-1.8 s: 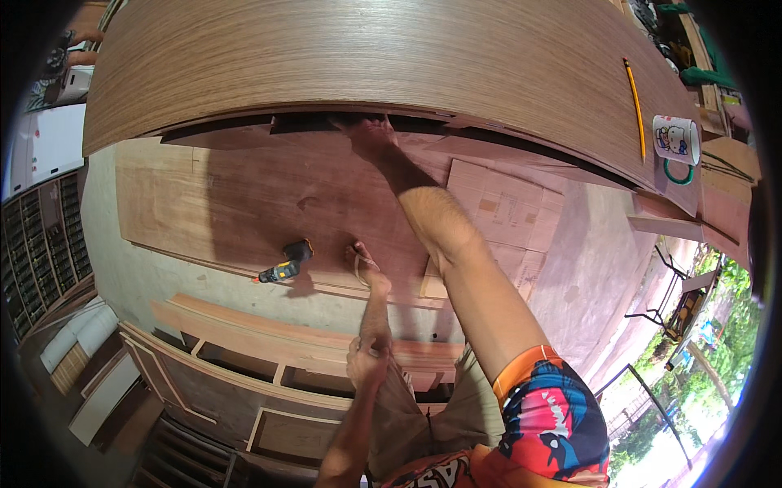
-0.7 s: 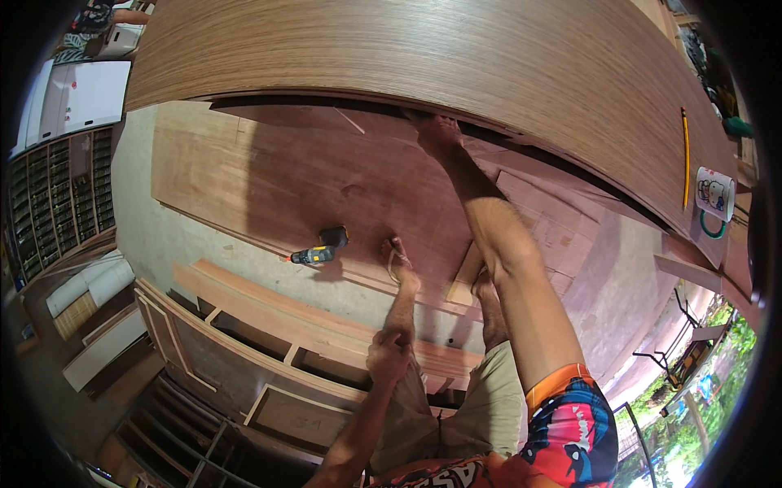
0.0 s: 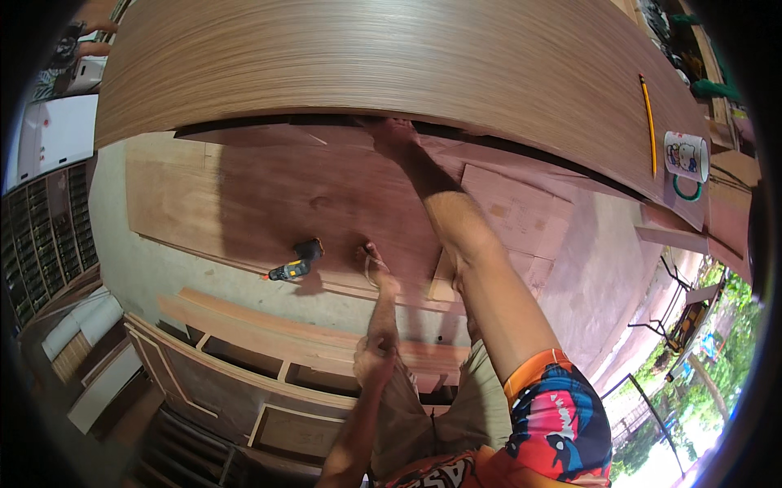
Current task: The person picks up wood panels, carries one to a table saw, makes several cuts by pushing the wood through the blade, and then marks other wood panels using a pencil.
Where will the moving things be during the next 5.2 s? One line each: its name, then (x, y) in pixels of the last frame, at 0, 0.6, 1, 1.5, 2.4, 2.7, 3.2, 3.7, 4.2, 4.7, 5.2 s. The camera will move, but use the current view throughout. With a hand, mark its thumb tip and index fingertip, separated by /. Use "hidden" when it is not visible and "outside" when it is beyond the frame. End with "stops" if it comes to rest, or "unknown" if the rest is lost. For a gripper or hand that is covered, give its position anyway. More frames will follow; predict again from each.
right hand: (376, 134)/(353, 114) (388, 136)/(376, 100) (375, 166)/(360, 127) (415, 254)/(414, 217) (446, 263)/(459, 234) (442, 267)/(454, 239) (449, 275)/(461, 254) (477, 233)/(491, 208) (483, 155)/(492, 131) (478, 146)/(484, 130) (476, 139)/(481, 122)

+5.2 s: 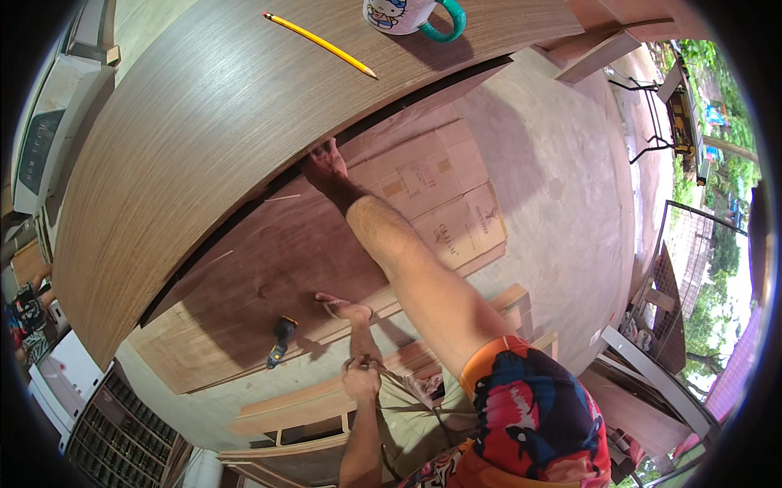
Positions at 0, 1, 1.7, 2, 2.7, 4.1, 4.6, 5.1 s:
right hand: (304, 166)/(298, 147) (320, 161)/(311, 147) (284, 225)/(262, 212) (248, 214)/(227, 211) (251, 210)/(227, 212) (265, 200)/(253, 188) (269, 204)/(244, 194) (394, 319)/(401, 314)

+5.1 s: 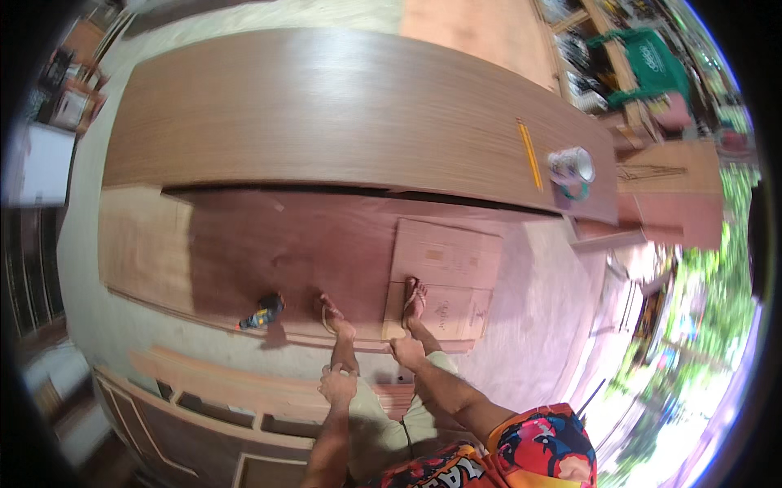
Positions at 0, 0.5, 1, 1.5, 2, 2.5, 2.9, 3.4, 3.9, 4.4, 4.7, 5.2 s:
pair of wood panels marked 36: (507, 210) (507, 210) (505, 215) (495, 244) (460, 243) hidden hidden hidden (419, 239) (343, 284) (354, 266) (403, 135)
left hand: (354, 373)/(339, 366) (305, 382)/(294, 377) (338, 451)/(327, 445) (338, 445)/(341, 439) (322, 423)/(317, 416) (339, 440)/(336, 434) (326, 427)/(330, 421) (323, 418)/(332, 420) (375, 329)/(366, 325) (371, 324)/(408, 300) (267, 342)/(290, 306) (313, 68)/(294, 90)
right hand: (390, 347)/(395, 347) (471, 277)/(481, 262) (506, 221)/(506, 208) (500, 255)/(498, 245) (471, 253)/(462, 244) (438, 226)/(436, 213) (437, 237)/(439, 222) (429, 233)/(427, 217) (425, 244)/(423, 234) (441, 313)/(437, 269) (471, 309)/(461, 267) (416, 224)/(418, 219)

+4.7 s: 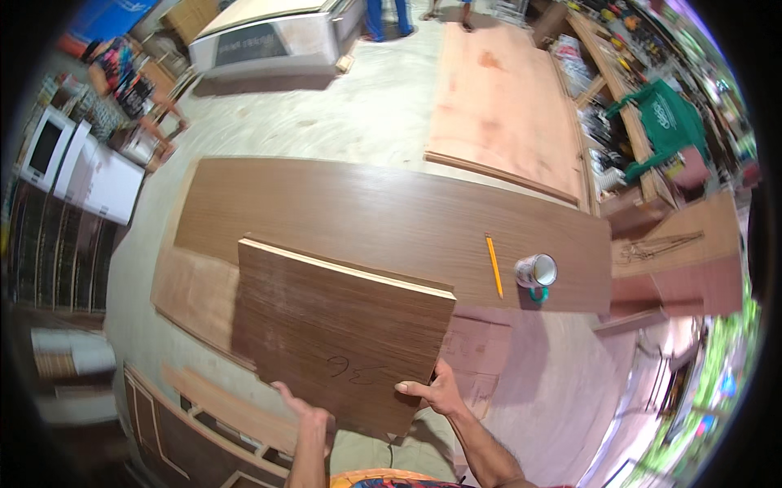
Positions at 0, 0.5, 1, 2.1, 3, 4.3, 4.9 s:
yellow pencil: (495, 266) (495, 266) (495, 266) (495, 266) (507, 250) (471, 279) (462, 279)
pair of wood panels marked 36: (342, 342) (395, 246) (400, 243) (391, 236) (400, 240) (402, 247) (390, 254)
left hand: (273, 379)/(298, 361) (323, 198)/(315, 207) (346, 185)/(328, 202) (324, 271)/(308, 257) (353, 250)/(329, 230) (387, 247)/(367, 222) (323, 229)/(312, 239)
right hand: (399, 384)/(406, 354) (393, 318)/(397, 314) (393, 304)/(394, 309) (445, 314)/(443, 320) (482, 250)/(485, 253) (470, 255)/(475, 248) (464, 262)/(468, 257)

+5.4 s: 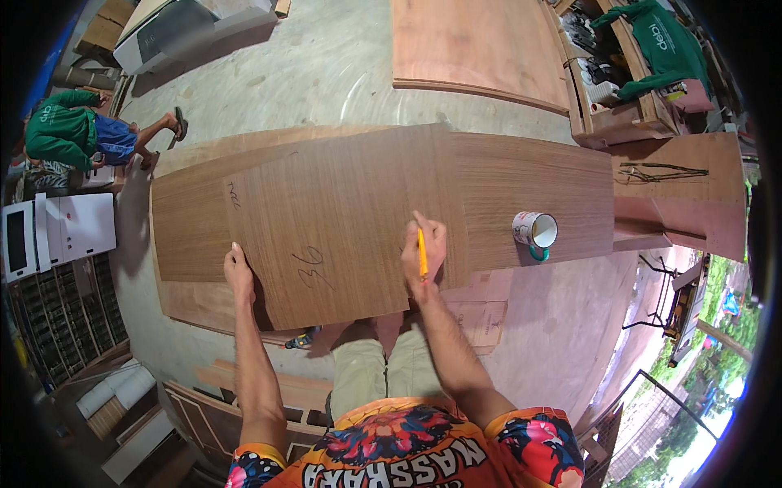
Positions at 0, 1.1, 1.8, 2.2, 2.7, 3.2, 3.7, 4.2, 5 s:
yellow pencil: (423, 253) (429, 250) (467, 228) (431, 263) (382, 284) (353, 297) (333, 304) (264, 344) (175, 166)
pair of wood panels marked 36: (336, 229) (352, 223) (382, 208) (362, 221) (350, 229) stops
wood panel marked 51: hidden hidden hidden hidden (351, 253) (379, 290) (334, 282) (244, 326) (201, 240)
wood panel marked 53: hidden hidden hidden (279, 246) (279, 246) (273, 269) (268, 292) (232, 393) (293, 419)
left hand: (235, 244)/(243, 250) (263, 234)/(264, 236) (314, 210)/(298, 209) (303, 286)/(297, 277) (283, 291)/(273, 280) (269, 259)/(263, 251) (252, 307)/(252, 305) (225, 407)/(220, 404) (287, 442)/(283, 449)
right hand: (413, 226)/(416, 215) (424, 226)/(430, 228) (455, 209)/(465, 209) (412, 243)/(425, 231) (344, 270)/(331, 250) (359, 290)/(353, 276) (351, 311)/(351, 303) (260, 339)/(265, 326) (173, 188)/(191, 187)

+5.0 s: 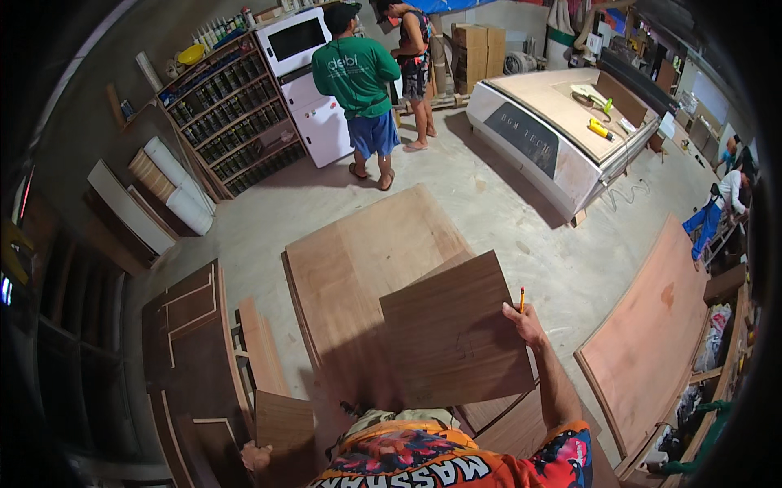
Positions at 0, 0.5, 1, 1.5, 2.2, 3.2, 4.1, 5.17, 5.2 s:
yellow pencil: (522, 301) (517, 296) (499, 300) (496, 328) (457, 366) (440, 354) (451, 408) (461, 365) (461, 364)
wood panel marked 51: (455, 332) (456, 337) (445, 343) (458, 336) (459, 334) (435, 283) stops
wood panel marked 53: (283, 437) (275, 443) (275, 431) (284, 386) (293, 360) (368, 305) (457, 346) (458, 339) (458, 339)
left hand: (271, 449)/(257, 443) (267, 463)/(248, 457) (273, 449)/(258, 442) (273, 412)/(264, 403) (273, 369)/(265, 359) (332, 264)/(329, 245) (497, 319)/(508, 309) (404, 292)/(407, 286) (394, 294)/(397, 288)
right hand: (503, 305)/(509, 320) (500, 302)/(499, 311) (496, 300)/(504, 309) (501, 317)/(494, 321) (456, 359)/(457, 361) (434, 351)/(433, 347) (464, 398)/(458, 404) (464, 354)/(463, 356) (464, 354)/(463, 356)

